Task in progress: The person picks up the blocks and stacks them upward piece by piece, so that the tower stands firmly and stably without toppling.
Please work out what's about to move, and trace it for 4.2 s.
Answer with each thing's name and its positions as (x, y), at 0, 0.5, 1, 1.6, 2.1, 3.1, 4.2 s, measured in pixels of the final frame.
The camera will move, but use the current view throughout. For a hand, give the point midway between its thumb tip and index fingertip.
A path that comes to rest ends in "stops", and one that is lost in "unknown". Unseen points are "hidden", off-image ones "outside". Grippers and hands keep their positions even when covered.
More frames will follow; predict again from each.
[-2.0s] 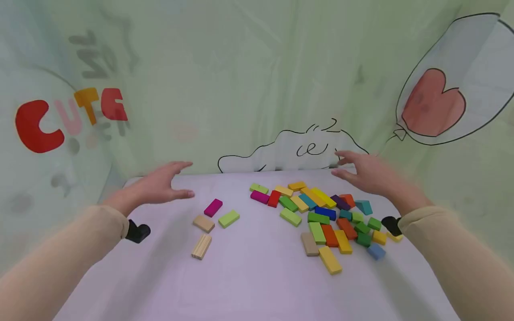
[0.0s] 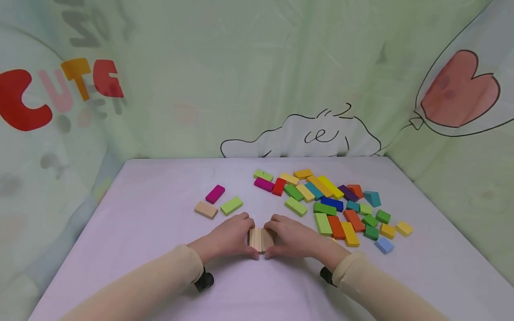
tan wooden block: (206, 210) (206, 210) (207, 209) (205, 214) (217, 243) (245, 240) (244, 242)
short yellow block: (336, 252) (336, 252) (336, 252) (332, 252) (308, 248) (278, 240) (280, 241)
left hand: (268, 244) (267, 238) (218, 208) (216, 216) (232, 244) (264, 243) (254, 244)
right hand: (276, 242) (279, 238) (328, 205) (337, 248) (319, 253) (281, 242) (314, 214)

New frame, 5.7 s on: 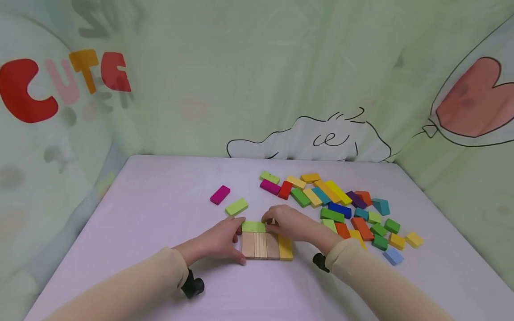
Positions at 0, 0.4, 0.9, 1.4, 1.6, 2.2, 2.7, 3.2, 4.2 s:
light green block: (236, 207) (236, 207) (241, 208) (279, 219) (281, 223) (275, 228) stops
right hand: (276, 227) (268, 212) (259, 208) (295, 220) (297, 223) (291, 227) (292, 221) (287, 181) (290, 179)

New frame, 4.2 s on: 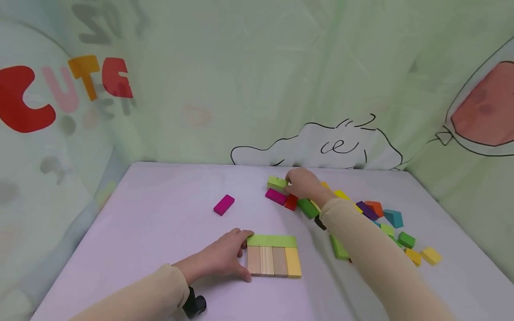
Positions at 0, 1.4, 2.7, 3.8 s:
light green block with dark marks: (277, 184) (259, 284) stops
light green block: (340, 249) (340, 249) (340, 249) (333, 261)
right hand: (297, 187) (284, 291) (313, 268) (340, 263)

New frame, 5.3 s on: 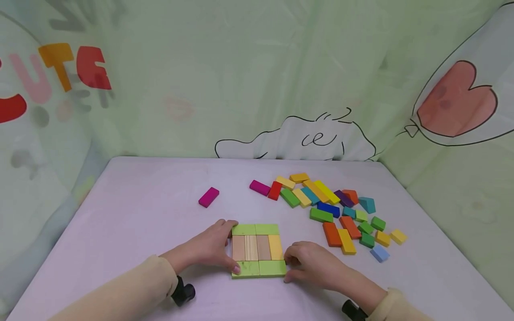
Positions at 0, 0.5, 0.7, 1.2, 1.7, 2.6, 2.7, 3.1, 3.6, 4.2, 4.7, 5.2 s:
magenta block: (209, 196) (209, 196) (209, 196) (209, 196) (208, 199) (245, 207) (245, 207) (250, 214) (245, 245) stops
right hand: (296, 272) (296, 272) (298, 272) (279, 220) (228, 197) (256, 209) (257, 209) (262, 217) (257, 247) (257, 248) (272, 203) (269, 195)

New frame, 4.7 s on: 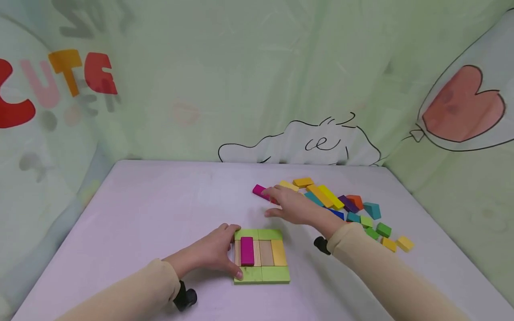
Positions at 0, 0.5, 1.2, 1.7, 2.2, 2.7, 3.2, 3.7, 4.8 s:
magenta block: (261, 192) (260, 197) (261, 206) (275, 247) (276, 251) (275, 251) (275, 256) stops
long bright yellow block: (331, 197) (331, 197) (331, 197) (331, 197) (331, 197) (331, 197) (331, 197) (329, 195) (276, 226)
right hand: (275, 207) (272, 199) (276, 208) (289, 248) (290, 252) (289, 252) (303, 226) (351, 207) (302, 232)

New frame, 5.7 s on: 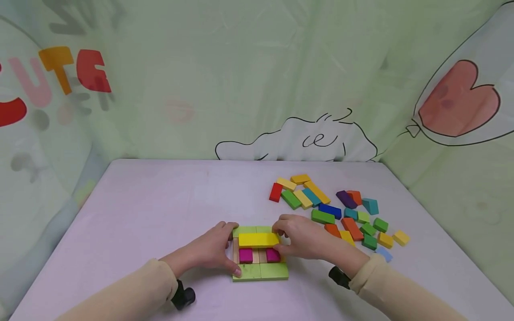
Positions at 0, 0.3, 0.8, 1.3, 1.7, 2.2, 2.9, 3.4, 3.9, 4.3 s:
long orange-yellow block: (317, 192) (317, 192) (317, 192) (317, 192) (317, 192) (320, 192) (271, 240) (260, 255) stops
right hand: (286, 243) (286, 243) (289, 235) (337, 198) (339, 200) (344, 204) (301, 244) (290, 256) (290, 255) (279, 245)

